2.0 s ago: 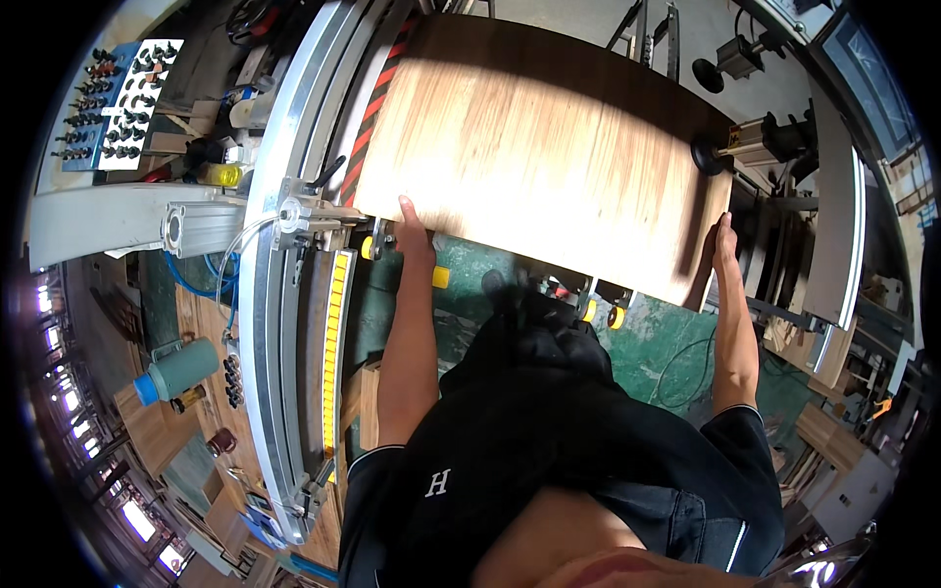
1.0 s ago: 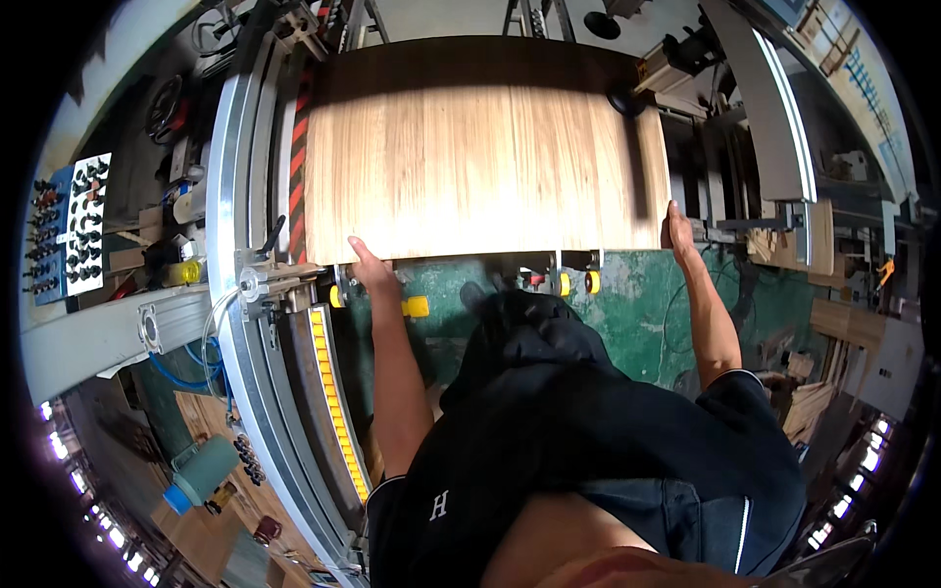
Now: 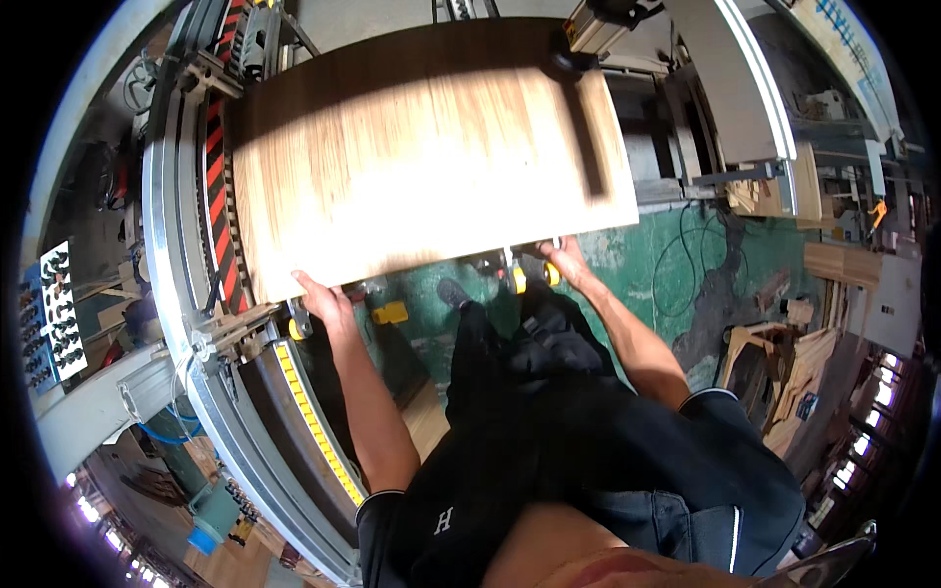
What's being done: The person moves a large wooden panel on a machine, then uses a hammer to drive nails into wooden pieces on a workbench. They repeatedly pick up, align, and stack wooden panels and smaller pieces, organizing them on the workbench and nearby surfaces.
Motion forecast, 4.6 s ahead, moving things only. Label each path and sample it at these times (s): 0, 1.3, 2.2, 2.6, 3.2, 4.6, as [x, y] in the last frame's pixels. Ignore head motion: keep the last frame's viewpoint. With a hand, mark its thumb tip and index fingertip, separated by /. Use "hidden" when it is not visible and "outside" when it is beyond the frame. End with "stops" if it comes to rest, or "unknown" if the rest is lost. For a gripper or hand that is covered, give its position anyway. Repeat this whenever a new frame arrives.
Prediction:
large wooden panel: [426, 150] [426, 149] [457, 133] [529, 192] [565, 216] [440, 175]
left hand: [294, 272]/[308, 263] [287, 273]/[297, 267] [356, 260]/[363, 247] [545, 327]/[550, 318] [441, 275]/[423, 276] [342, 252]/[346, 240]
right hand: [542, 247]/[541, 232] [578, 250]/[576, 230] [602, 221]/[611, 210] [570, 306]/[564, 307] [654, 293]/[649, 289] [656, 169]/[648, 185]

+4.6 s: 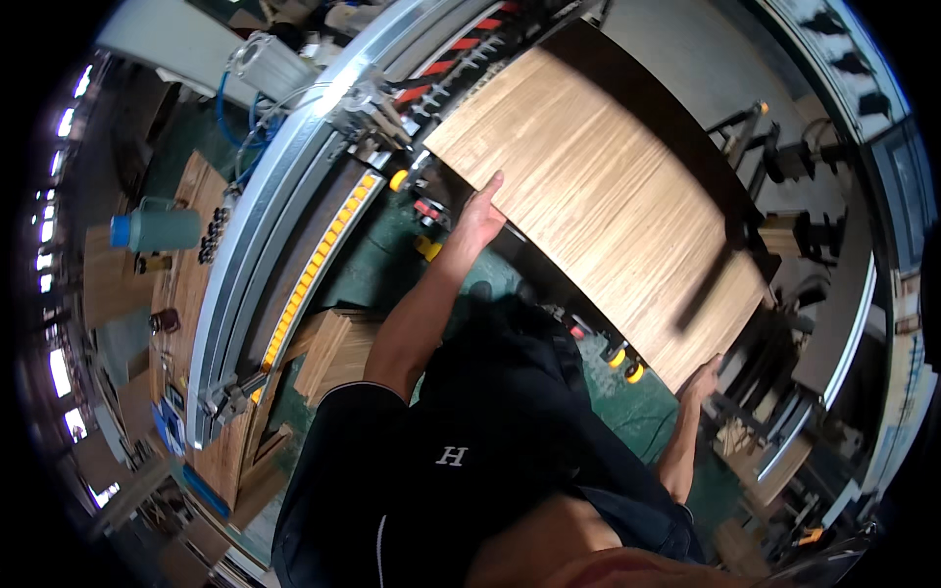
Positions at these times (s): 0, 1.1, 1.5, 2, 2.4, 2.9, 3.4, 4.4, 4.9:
large wooden panel: [606, 209] [623, 143] [690, 167] [697, 188] [656, 179] [660, 180] [663, 183] [606, 163] [586, 162]
left hand: [499, 176]/[504, 172] [459, 161]/[464, 164] [455, 160]/[467, 161] [448, 158]/[456, 159] [454, 167]/[467, 179] [457, 165]/[464, 178] [459, 164]/[464, 177] stops
right hand: [719, 355]/[702, 360] [707, 321]/[690, 336] [706, 323]/[691, 337] [709, 323]/[695, 334] stops

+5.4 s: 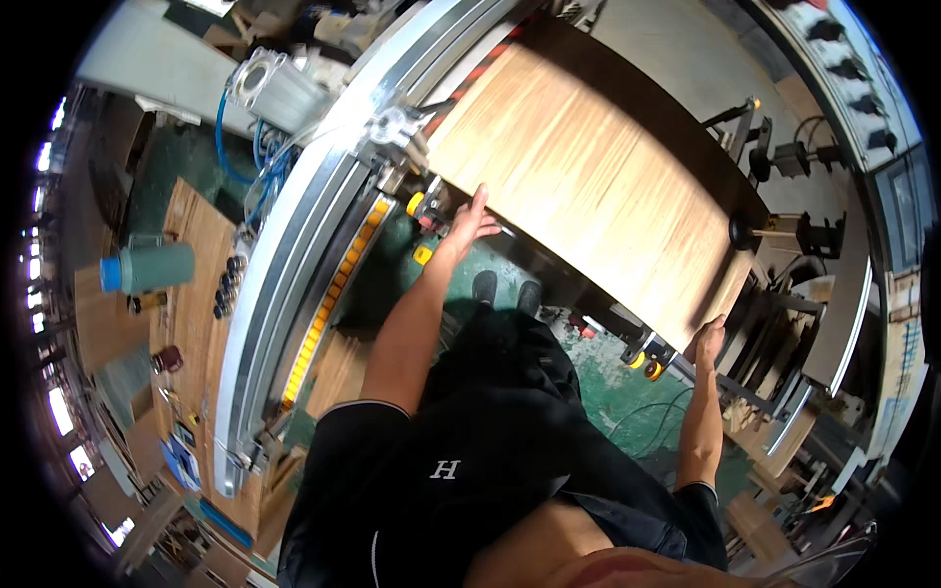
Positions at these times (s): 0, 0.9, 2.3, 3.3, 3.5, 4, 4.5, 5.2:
large wooden panel: [606, 179] [623, 566] stops
claw hammer: hidden hidden [216, 375] [227, 343] [222, 366] [207, 411] [207, 396] [339, 578]
left hand: [485, 186]/[484, 202] [467, 483]/[471, 480] [422, 528]/[425, 526] [411, 542]/[414, 539] [405, 540]/[406, 538] [398, 541]/[399, 539] [407, 542]/[410, 539] [478, 507]/[479, 502]
right hand: [720, 316]/[714, 328] outside [229, 409]/[221, 401] [258, 330]/[263, 315] [252, 348]/[259, 336] [231, 385]/[239, 375] [223, 362]/[231, 353] [335, 537]/[331, 529]

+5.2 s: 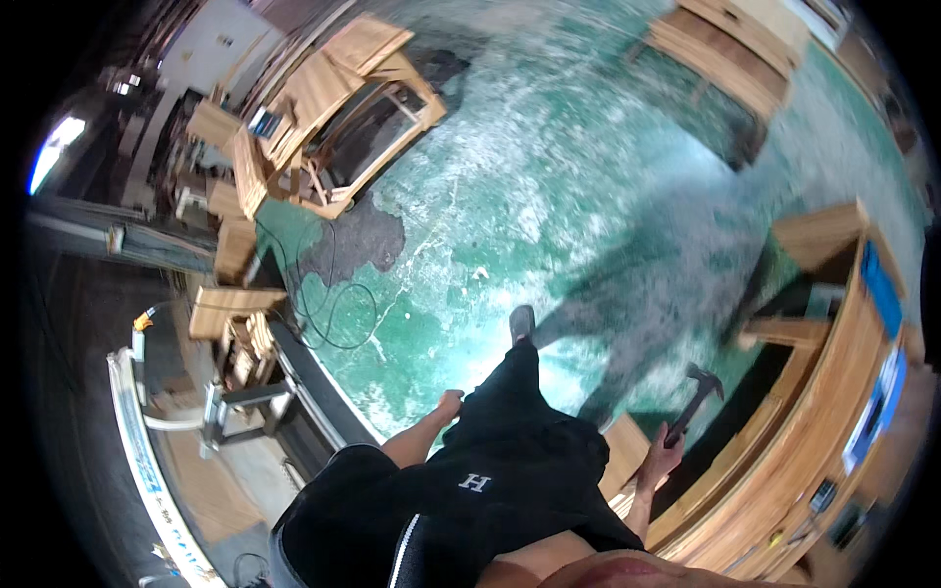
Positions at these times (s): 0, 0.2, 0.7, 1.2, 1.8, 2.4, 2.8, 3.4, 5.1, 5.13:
claw hammer: [685, 417] [616, 266] [534, 113] [491, 52] [434, 16] outside outside outside outside outside
small dark cardboard box of fasteners: [265, 122] [265, 122] [265, 122] [265, 122] [280, 142] [322, 102] [319, 83] [318, 71] stops
left hand: [461, 400]/[463, 395] [449, 350]/[447, 354] [400, 255]/[400, 260] [278, 120]/[275, 122] [291, 132]/[289, 131] [326, 94]/[326, 99] [314, 80]/[317, 79] [342, 15]/[346, 14] [378, 18]/[376, 20] [378, 18]/[376, 20]
right hand: [670, 426]/[671, 435] [643, 301]/[653, 307] [599, 277]/[603, 284] [530, 74]/[539, 76] [477, 36]/[485, 34] [482, 15]/[492, 15] outside outside/[354, 2] outside outside

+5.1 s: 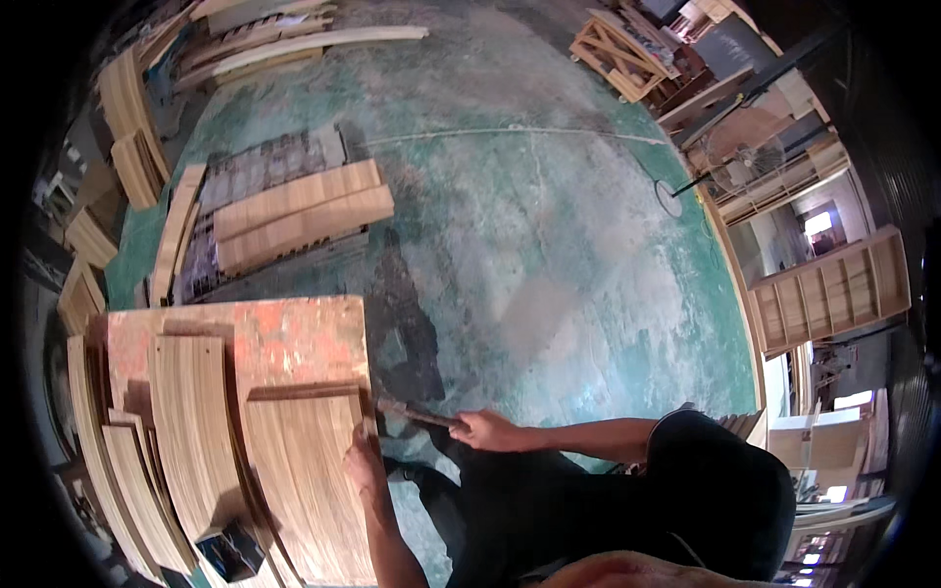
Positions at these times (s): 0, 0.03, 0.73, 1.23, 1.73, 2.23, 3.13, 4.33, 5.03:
claw hammer: [429, 419] [427, 420] [394, 425] [393, 412] [413, 424] [399, 519] [416, 561] [420, 544] [411, 519]
left hand: [368, 438]/[362, 426] [368, 438]/[362, 427] [363, 449]/[352, 442] [362, 501]/[356, 502] [357, 497]/[353, 497] [416, 529]/[416, 520] [439, 554]/[452, 547] [384, 554]/[375, 559] [380, 553]/[373, 563]
right hand: [453, 433]/[458, 428] [450, 435]/[455, 429] [419, 437]/[430, 423] [412, 436]/[422, 422] [422, 439]/[433, 427] [427, 526]/[423, 516] [447, 557]/[439, 551] [446, 547]/[438, 534] [435, 523]/[438, 506]

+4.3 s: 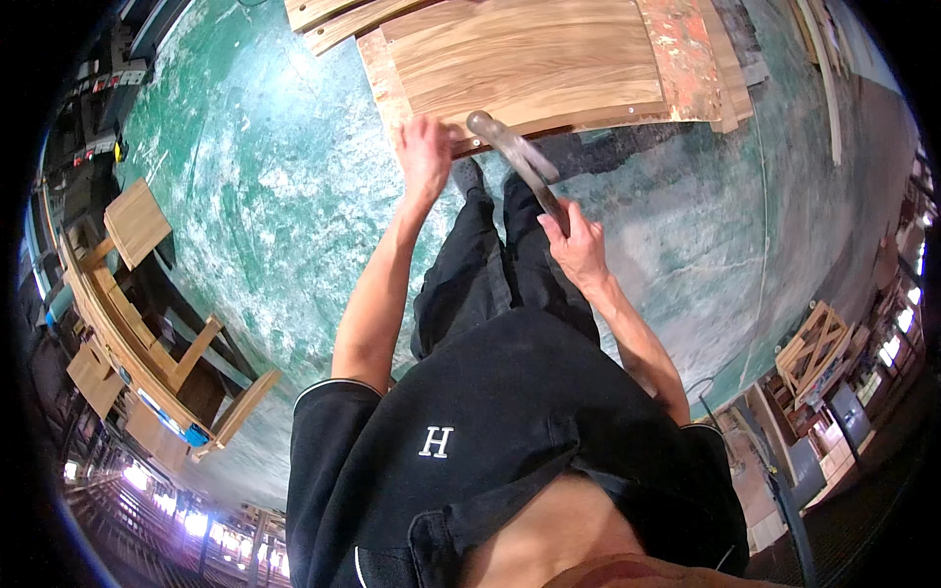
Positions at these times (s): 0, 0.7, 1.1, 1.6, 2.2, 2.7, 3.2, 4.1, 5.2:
claw hammer: [535, 182] [529, 167] [532, 168] [639, 129] [669, 66] [668, 55] [695, 74] [694, 76] [654, 187]
small wooden panel: [522, 62] [522, 62] [522, 62] [522, 62] [534, 53] [530, 50] [558, 71] [544, 44] [544, 44]
small wooden panel: hidden hidden hidden hidden [587, 100] [587, 100] [601, 131] [570, 129] [570, 129]
left hand: [453, 135]/[441, 125] [442, 131]/[415, 124] [441, 129]/[413, 119] [429, 127]/[425, 141] [431, 95]/[411, 128] [444, 103]/[424, 130] [495, 142]/[469, 153] outside outside
right hand: [541, 217]/[555, 206] [534, 198]/[553, 199] [545, 195]/[566, 200] [636, 150]/[644, 160] [657, 72]/[662, 89] [657, 60]/[657, 69] [682, 73]/[682, 75] [684, 98]/[687, 95] [644, 215]/[652, 208]

